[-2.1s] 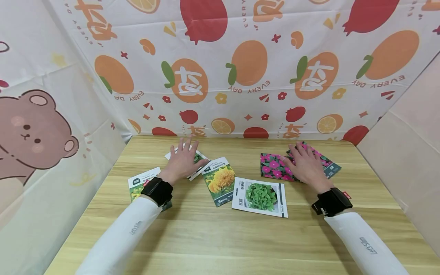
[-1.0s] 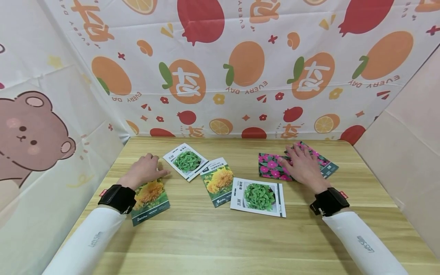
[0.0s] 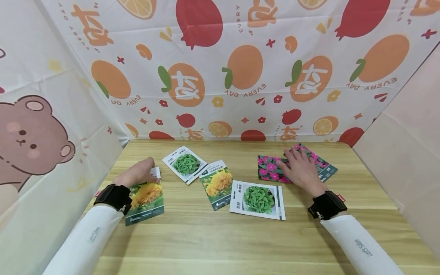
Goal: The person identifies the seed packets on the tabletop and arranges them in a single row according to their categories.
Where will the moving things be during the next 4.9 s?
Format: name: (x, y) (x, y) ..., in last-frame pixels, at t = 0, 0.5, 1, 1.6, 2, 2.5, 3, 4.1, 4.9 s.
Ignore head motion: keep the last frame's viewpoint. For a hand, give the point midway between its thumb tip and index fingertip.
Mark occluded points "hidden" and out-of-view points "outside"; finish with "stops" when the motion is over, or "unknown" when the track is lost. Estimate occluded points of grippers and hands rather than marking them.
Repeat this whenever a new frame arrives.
yellow marigold seed packet: (146, 196) (154, 192) (179, 190) (201, 188) (206, 186) (210, 185) (214, 180) (189, 183) (160, 199)
left hand: (151, 178) (161, 172) (187, 170) (212, 165) (217, 165) (220, 159) (196, 158) (173, 173) (145, 190)
right hand: (282, 157) (277, 156) (258, 157) (230, 165) (221, 172) (221, 177) (226, 175) (226, 174) (243, 168)

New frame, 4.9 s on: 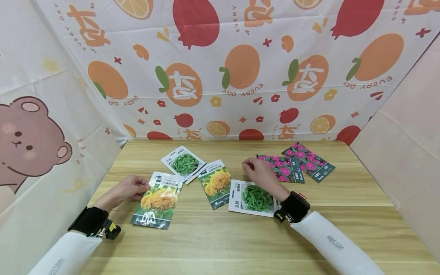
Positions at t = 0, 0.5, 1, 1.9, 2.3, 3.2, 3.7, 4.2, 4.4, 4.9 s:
yellow marigold seed packet: (217, 183) (217, 183) (217, 183) (217, 183) (218, 183) (229, 184) stops
white mint seed packet: (184, 164) (184, 164) (184, 164) (185, 164) (185, 163) (193, 157) stops
left hand: (143, 190) (137, 193) (136, 194) (185, 171) (192, 172) (203, 165) (216, 183) stops
right hand: (241, 167) (246, 167) (248, 166) (233, 177) (222, 188) (234, 187) (240, 173) (237, 173) stops

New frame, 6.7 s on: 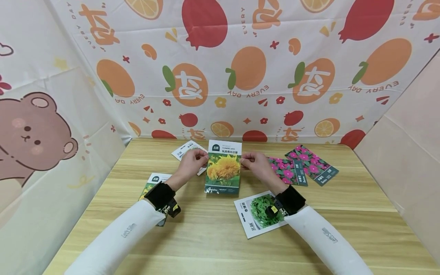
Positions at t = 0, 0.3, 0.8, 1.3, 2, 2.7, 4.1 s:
yellow marigold seed packet: (223, 168) (217, 171) (202, 186) (196, 197) (190, 201) stops
left hand: (204, 159) (199, 161) (185, 175) (179, 187) (171, 194) (193, 196) (194, 203)

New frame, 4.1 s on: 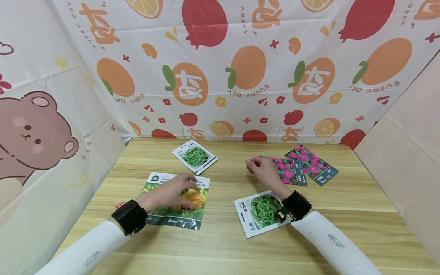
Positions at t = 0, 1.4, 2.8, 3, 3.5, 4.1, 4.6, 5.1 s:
white mint seed packet: (263, 212) (264, 212) (259, 199) (256, 194) (251, 179) (244, 174) (241, 182) (236, 190)
left hand: (193, 203) (216, 174) (216, 170) (217, 168) (221, 161) (223, 159) (223, 159) (224, 164)
right hand: (245, 164) (251, 205) (253, 184) (255, 178) (258, 167) (256, 164) (255, 158) (251, 164)

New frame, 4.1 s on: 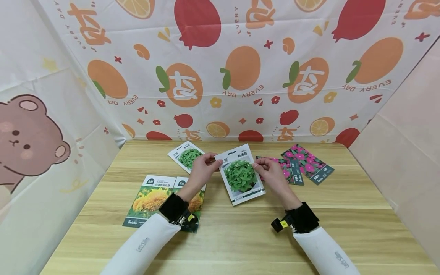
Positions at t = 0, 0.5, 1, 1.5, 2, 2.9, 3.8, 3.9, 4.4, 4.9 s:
white mint seed packet: (241, 175) (238, 183) (233, 191) (226, 198) (222, 205) stops
left hand: (219, 160) (219, 161) (220, 165) (215, 167) (204, 161) (199, 161) (177, 147) (176, 147) (174, 151) (176, 155)
right hand: (252, 165) (252, 158) (248, 165) (242, 174) (236, 182) (234, 184) (239, 179) stops

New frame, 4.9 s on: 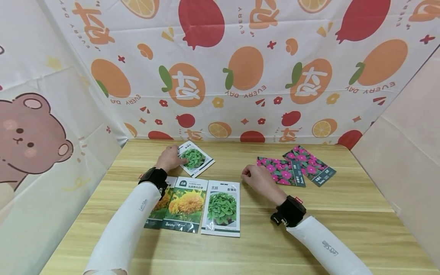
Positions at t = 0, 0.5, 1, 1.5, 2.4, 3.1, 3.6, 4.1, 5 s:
white mint seed packet: (192, 159) (191, 154) (194, 153) (199, 150) (217, 157) (236, 173) (240, 181) (244, 186) (258, 199)
left hand: (178, 155) (175, 147) (176, 140) (180, 139) (201, 142) (224, 156) (229, 162) (234, 167) (221, 162)
right hand: (240, 179) (242, 178) (243, 176) (245, 173) (245, 164) (249, 155) (251, 156) (255, 159) (269, 176)

